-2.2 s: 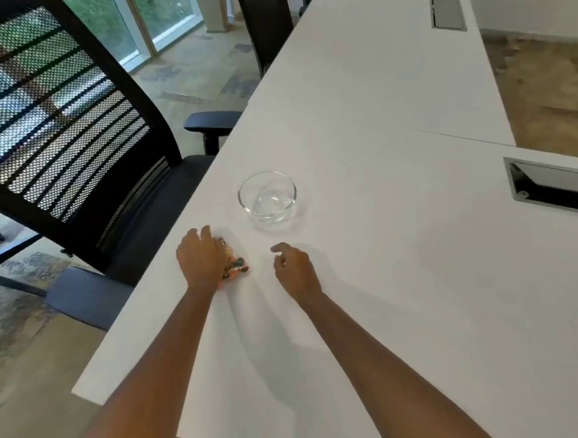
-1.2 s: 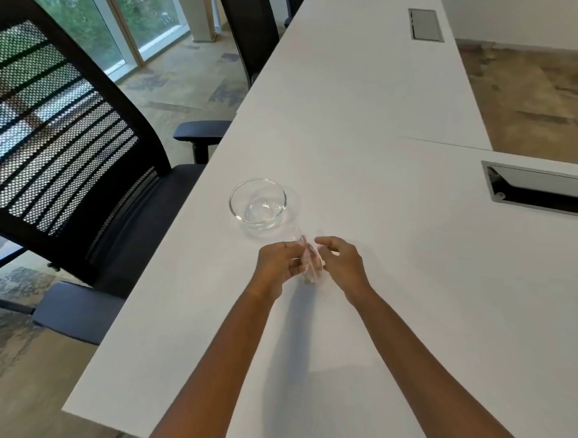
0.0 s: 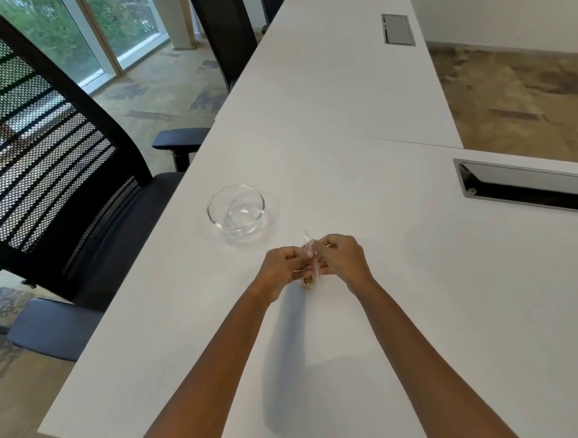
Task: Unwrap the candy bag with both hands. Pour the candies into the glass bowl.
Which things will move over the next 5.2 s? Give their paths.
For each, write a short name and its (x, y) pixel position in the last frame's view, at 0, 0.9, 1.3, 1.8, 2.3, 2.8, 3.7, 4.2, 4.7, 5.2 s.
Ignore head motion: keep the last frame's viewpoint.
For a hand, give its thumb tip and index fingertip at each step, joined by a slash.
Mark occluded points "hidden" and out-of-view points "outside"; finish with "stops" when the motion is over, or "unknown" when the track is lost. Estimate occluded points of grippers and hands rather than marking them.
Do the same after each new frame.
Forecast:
clear plastic bag: (311, 266) (310, 272) (312, 273) (318, 270) (321, 258) (319, 258) (335, 246) (320, 215) (271, 190) (241, 190)
orange and gold wrapped candies: (309, 278) (310, 283) (312, 287) (317, 278) (319, 267) (318, 264) (332, 247) (326, 217) (277, 189) (237, 214)
left hand: (312, 251)/(316, 259) (313, 247)/(313, 258) (311, 249)/(316, 260) (314, 248)/(316, 259) (315, 239)/(315, 248) (315, 250)/(315, 259) (318, 221)/(322, 225) (286, 198)/(293, 202) (212, 220)/(213, 221) (211, 221)/(216, 221)
right hand: (311, 241)/(313, 253) (312, 260)/(307, 262) (308, 261)/(310, 265) (322, 243)/(317, 246) (332, 236)/(331, 238) (327, 249)/(325, 256) (357, 242)/(326, 248) (338, 203)/(329, 205) (287, 177)/(280, 173) (247, 164)/(234, 164)

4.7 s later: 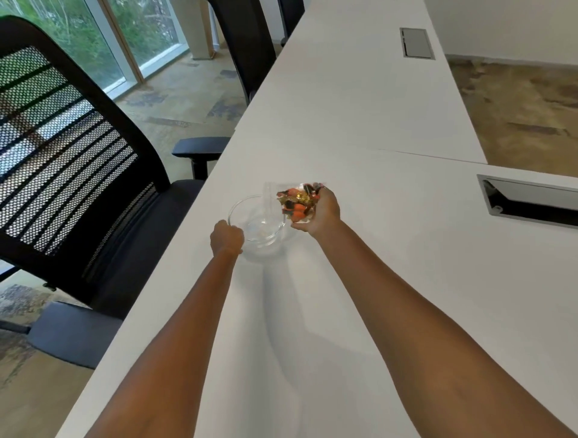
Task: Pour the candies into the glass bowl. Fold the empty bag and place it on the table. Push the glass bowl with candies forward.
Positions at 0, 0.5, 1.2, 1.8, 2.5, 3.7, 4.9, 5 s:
clear plastic bag: (293, 202) (263, 201) (291, 197) (309, 236) (296, 274) (250, 295) stops
glass bowl: (258, 222) (258, 222) (258, 222) (258, 222) (258, 222) (258, 222) (309, 190) (327, 185)
orange and gold wrapped candies: (299, 202) (259, 226) (259, 225) (259, 225) (259, 225) (259, 225) (313, 196) (331, 190)
left hand: (232, 231)/(233, 231) (232, 232)/(236, 232) (232, 222)/(219, 212) (289, 253)/(296, 255) (262, 269)/(269, 276) (221, 222)/(212, 217) (273, 180)/(288, 178) (291, 172)/(305, 172)
right hand: (311, 190)/(304, 186) (272, 177)/(258, 177) (319, 183)/(316, 176) (327, 256)/(324, 255) (324, 295)/(320, 292) (293, 211)/(291, 211) (339, 185)/(326, 179) (359, 181)/(346, 175)

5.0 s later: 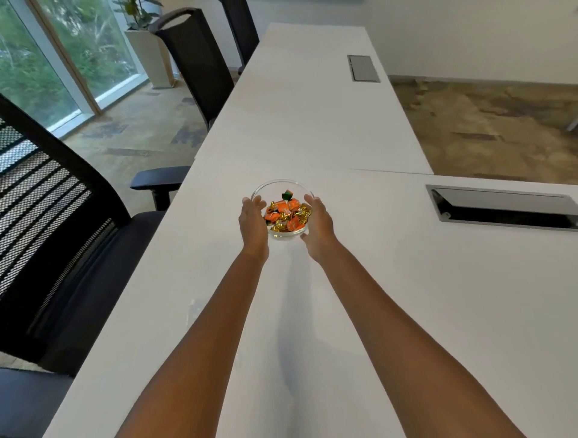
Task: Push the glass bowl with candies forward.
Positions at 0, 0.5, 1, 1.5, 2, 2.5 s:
glass bowl: (284, 210) (365, 204) (367, 232) (359, 248) stops
orange and gold wrapped candies: (287, 215) (368, 208) (370, 237) (361, 253) stops
left hand: (246, 201)/(262, 198) (327, 188)/(338, 188) (334, 219)/(341, 218) (330, 235)/(335, 234) (328, 239)/(334, 238) (324, 240)/(328, 240)
right hand: (313, 203)/(301, 198) (397, 197)/(380, 191) (395, 227)/(382, 222) (386, 245)/(373, 238) (383, 247)/(371, 241) (395, 250)/(379, 248)

